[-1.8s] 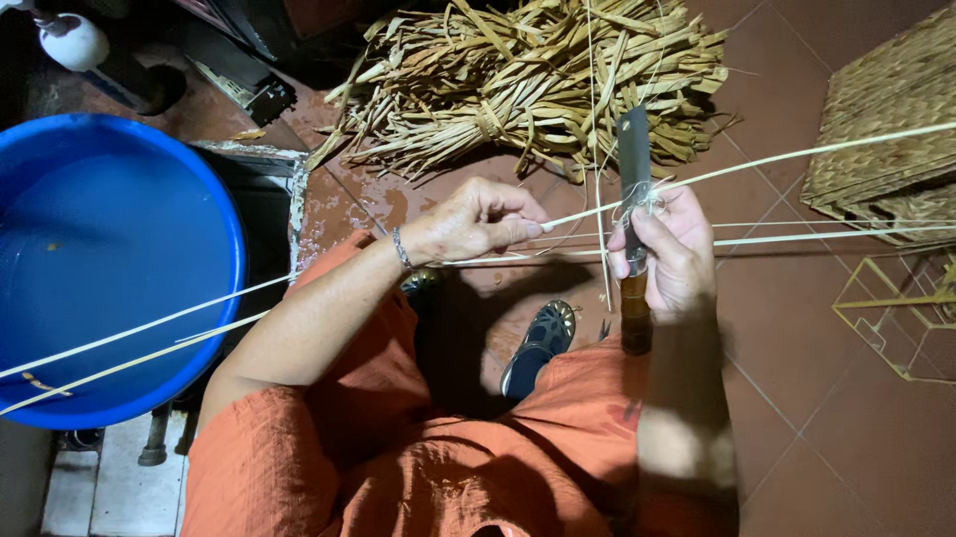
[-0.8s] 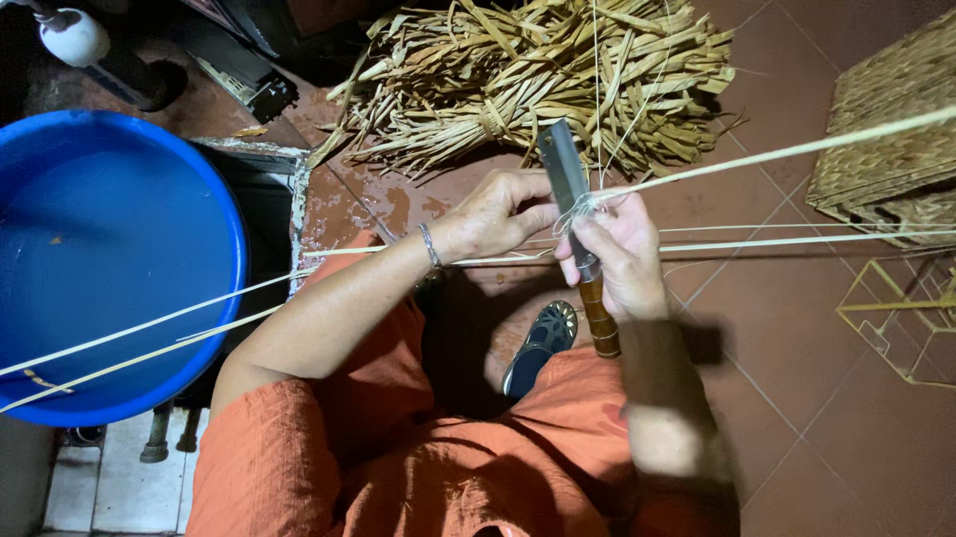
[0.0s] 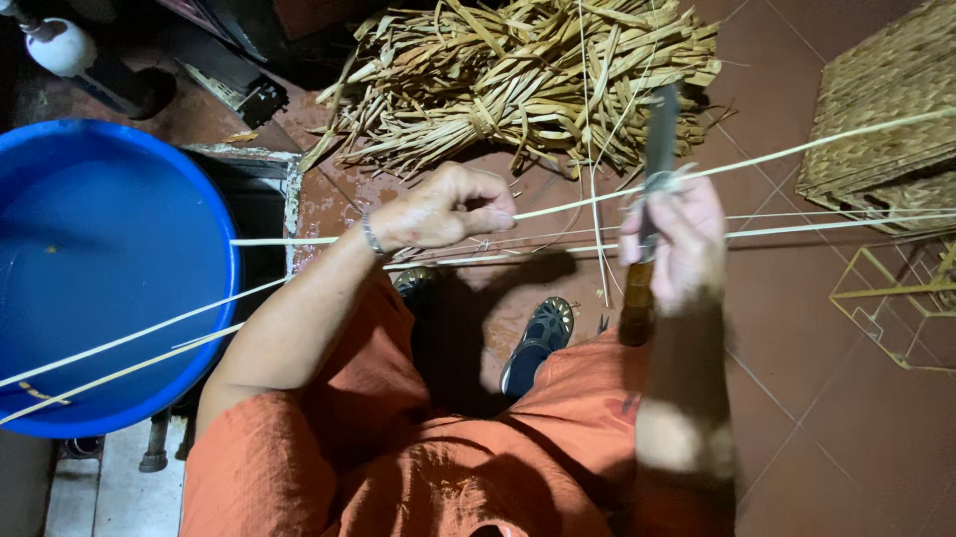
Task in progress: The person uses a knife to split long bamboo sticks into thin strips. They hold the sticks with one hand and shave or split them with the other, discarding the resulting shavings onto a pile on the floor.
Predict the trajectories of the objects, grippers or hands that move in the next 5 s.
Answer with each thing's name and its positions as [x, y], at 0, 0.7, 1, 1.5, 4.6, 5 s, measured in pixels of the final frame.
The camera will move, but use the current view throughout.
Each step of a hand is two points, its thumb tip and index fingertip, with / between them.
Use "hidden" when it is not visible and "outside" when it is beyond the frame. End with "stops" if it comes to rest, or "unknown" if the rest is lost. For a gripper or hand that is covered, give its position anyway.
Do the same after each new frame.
knife with wooden handle: [650, 216] [690, 217] [640, 221] [602, 224] [808, 422] hidden
thin pale bamboo strip: [597, 198] [552, 193] [544, 198] [541, 213] hidden hidden
left hand: [515, 224]/[508, 223] [453, 209]/[451, 208] [484, 223]/[487, 211] [527, 221]/[528, 223] [535, 95]/[534, 92] [446, 184]/[444, 187]
right hand: [649, 197]/[655, 191] [698, 194]/[703, 187] [647, 193]/[656, 189] [609, 206]/[618, 194] [834, 409]/[784, 400] [805, 378]/[760, 374]

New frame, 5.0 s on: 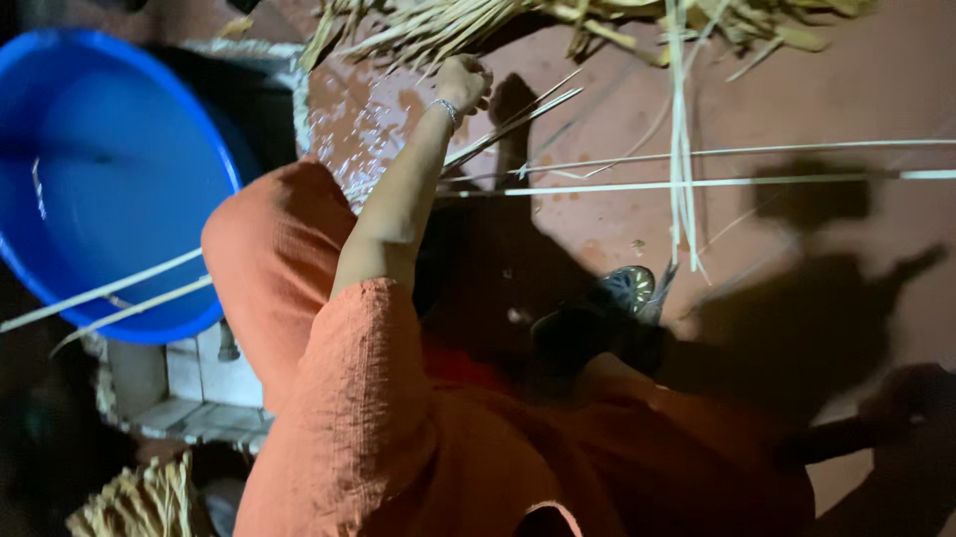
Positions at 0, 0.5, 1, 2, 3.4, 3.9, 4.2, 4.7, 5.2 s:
knife with wooden handle: hidden hidden hidden [876, 325] [813, 195] [816, 156] [826, 128] [875, 179] [856, 205]
bamboo stick with tapered tip: [182, 291] [182, 291] [182, 291] [182, 291] [182, 291] [297, 186] [269, 169] [315, 140] [368, 124]
long bamboo stick with blunt end: [187, 257] [187, 257] [187, 257] [187, 257] [187, 257] [187, 257] [187, 257] [187, 257] [228, 197]
pair of long bamboo strips: [717, 182] [717, 182] [717, 182] [768, 167] [601, 185] stops
left hand: [501, 62]/[500, 66] [483, 150]/[482, 139] [508, 136]/[513, 128] [556, 153]/[567, 147] [495, 128]/[495, 113] [509, 88]/[514, 92] [544, 58]/[545, 43] [492, 104]/[487, 91] [477, 112]/[482, 110]
right hand: [926, 345]/[864, 329] [932, 315]/[871, 306] [940, 326]/[897, 329] [857, 315]/[875, 311] [809, 249]/[829, 162] [821, 206]/[826, 151] [812, 163]/[839, 131] [854, 210]/[881, 176] [826, 226]/[854, 184]

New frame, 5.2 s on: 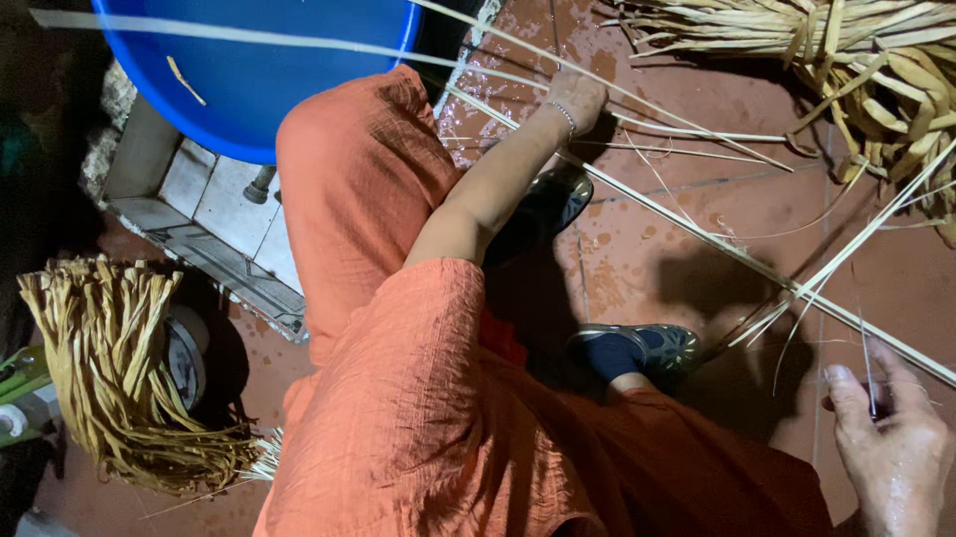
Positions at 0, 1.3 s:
knife with wooden handle: [868, 373] [918, 319]
bamboo stick with tapered tip: [560, 61] outside
long bamboo stick with blunt end: [418, 58] [433, 42]
left hand: [595, 94]/[598, 93] [661, 95]/[660, 88]
right hand: [835, 376]/[875, 356] [909, 344]/[915, 312]

